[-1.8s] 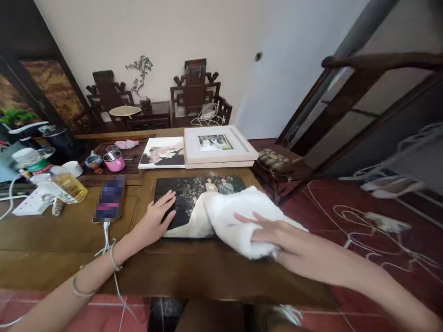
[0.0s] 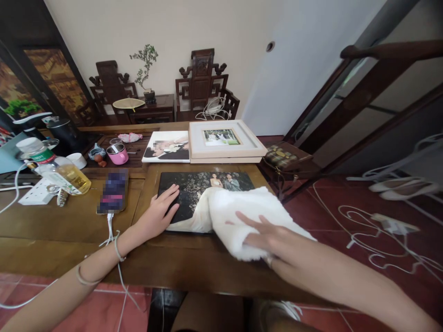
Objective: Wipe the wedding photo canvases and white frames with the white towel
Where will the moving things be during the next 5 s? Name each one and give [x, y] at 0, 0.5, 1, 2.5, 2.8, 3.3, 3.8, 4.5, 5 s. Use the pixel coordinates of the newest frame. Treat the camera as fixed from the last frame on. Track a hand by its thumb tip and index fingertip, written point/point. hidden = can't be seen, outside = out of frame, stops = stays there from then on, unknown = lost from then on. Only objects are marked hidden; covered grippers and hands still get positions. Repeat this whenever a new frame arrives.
white towel: [251, 221] [225, 176] [219, 231] [202, 223] [224, 192] [191, 172] [254, 190] [241, 172] [236, 173]
left hand: [177, 205]/[183, 192] [177, 206]/[183, 192] [176, 205]/[183, 192] [169, 193]/[174, 179] [178, 205]/[183, 188] [177, 204]/[186, 197] stops
right hand: [275, 258]/[241, 256] [229, 195]/[210, 192] [242, 269]/[206, 272] [217, 256]/[192, 267] [237, 215]/[214, 216] [194, 187]/[179, 190] [267, 219]/[249, 213] [247, 189]/[232, 187] unknown

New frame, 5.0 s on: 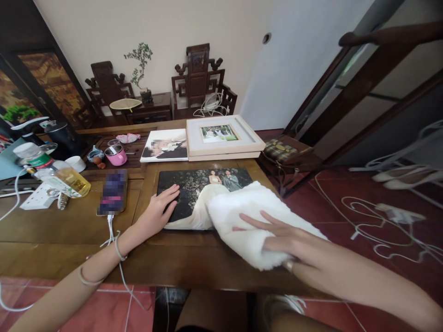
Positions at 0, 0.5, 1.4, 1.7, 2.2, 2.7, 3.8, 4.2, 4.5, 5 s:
white towel: [235, 170] [230, 171] [220, 171] [227, 229] [211, 170] [216, 211] [205, 177] [201, 173] [244, 172] [252, 211]

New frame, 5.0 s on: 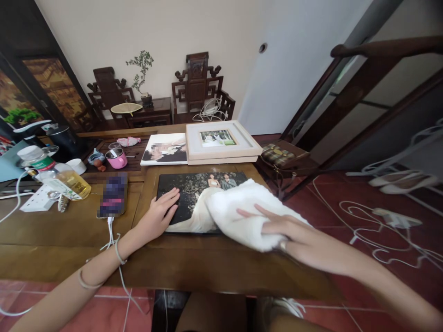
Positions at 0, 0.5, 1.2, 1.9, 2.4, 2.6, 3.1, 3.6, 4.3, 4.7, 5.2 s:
white towel: [251, 214] [242, 181] [237, 180] [229, 176] [223, 174] [221, 201] [211, 185] [213, 212] [200, 197] [218, 215] [183, 176]
left hand: [175, 207]/[183, 195] [175, 207]/[183, 196] [176, 206]/[183, 195] [176, 207]/[184, 195] [176, 207]/[184, 196] [176, 207]/[184, 195] [176, 207]/[184, 195] [176, 207]/[183, 195] [171, 199]/[177, 185] [177, 206]/[184, 193] [178, 210]/[185, 198]
right hand: [278, 244]/[257, 243] [252, 202]/[236, 201] [251, 200]/[238, 204] unknown

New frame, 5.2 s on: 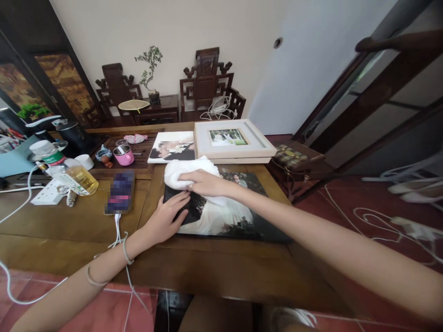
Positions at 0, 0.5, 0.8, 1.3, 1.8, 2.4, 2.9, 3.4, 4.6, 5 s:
white towel: [192, 175] [252, 176] [260, 228] [249, 172] [269, 238] [253, 185] [247, 213] [237, 194] [228, 232] [213, 174]
right hand: [194, 186]/[178, 187] [263, 195]/[250, 193] [299, 264]/[259, 258] [257, 193]/[238, 189] [307, 281]/[273, 275] [266, 211]/[250, 211] [278, 249]/[245, 246] [247, 221]/[225, 218] [257, 266]/[217, 269] [216, 190]/[198, 185]

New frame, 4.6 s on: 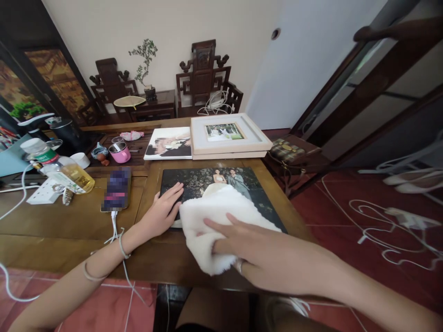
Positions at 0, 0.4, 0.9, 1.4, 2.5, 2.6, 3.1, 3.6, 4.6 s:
white towel: [221, 226] [208, 169] [222, 224] [220, 183] [186, 169] [197, 170] [248, 189] [249, 181] [246, 178]
right hand: [249, 258]/[211, 262] [211, 185]/[193, 181] [249, 254]/[218, 261] [216, 206]/[198, 199] [188, 179]/[172, 181] [202, 179]/[186, 181] [267, 218]/[246, 217] [264, 205]/[246, 205] [257, 200]/[236, 196]

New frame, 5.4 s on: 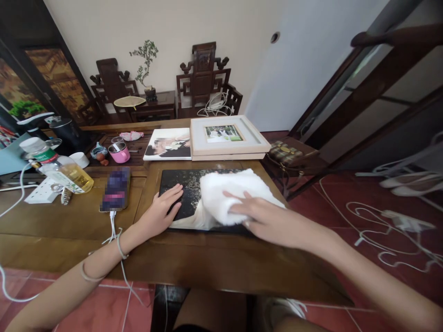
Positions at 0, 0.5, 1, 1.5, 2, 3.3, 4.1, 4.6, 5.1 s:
white towel: [237, 196] [229, 201] [216, 176] [218, 224] [220, 172] [245, 198] [365, 100] [308, 144] [279, 167]
dark wedding photo canvas with stand: [217, 201] [217, 201] [217, 201] [217, 201] [217, 201] [215, 202] [273, 157] [226, 192] [203, 207]
left hand: [180, 204]/[187, 192] [179, 204]/[186, 192] [179, 204]/[187, 192] [179, 205]/[187, 192] [179, 202]/[186, 188] [151, 178]/[156, 174] [181, 207]/[178, 196] [159, 197]/[160, 197] [159, 186]/[158, 189]
right hand: [251, 222]/[228, 225] [243, 231]/[218, 232] [218, 197]/[200, 192] [236, 256]/[209, 263] [209, 186]/[197, 179] [246, 227]/[227, 225] [253, 183]/[245, 164] unknown

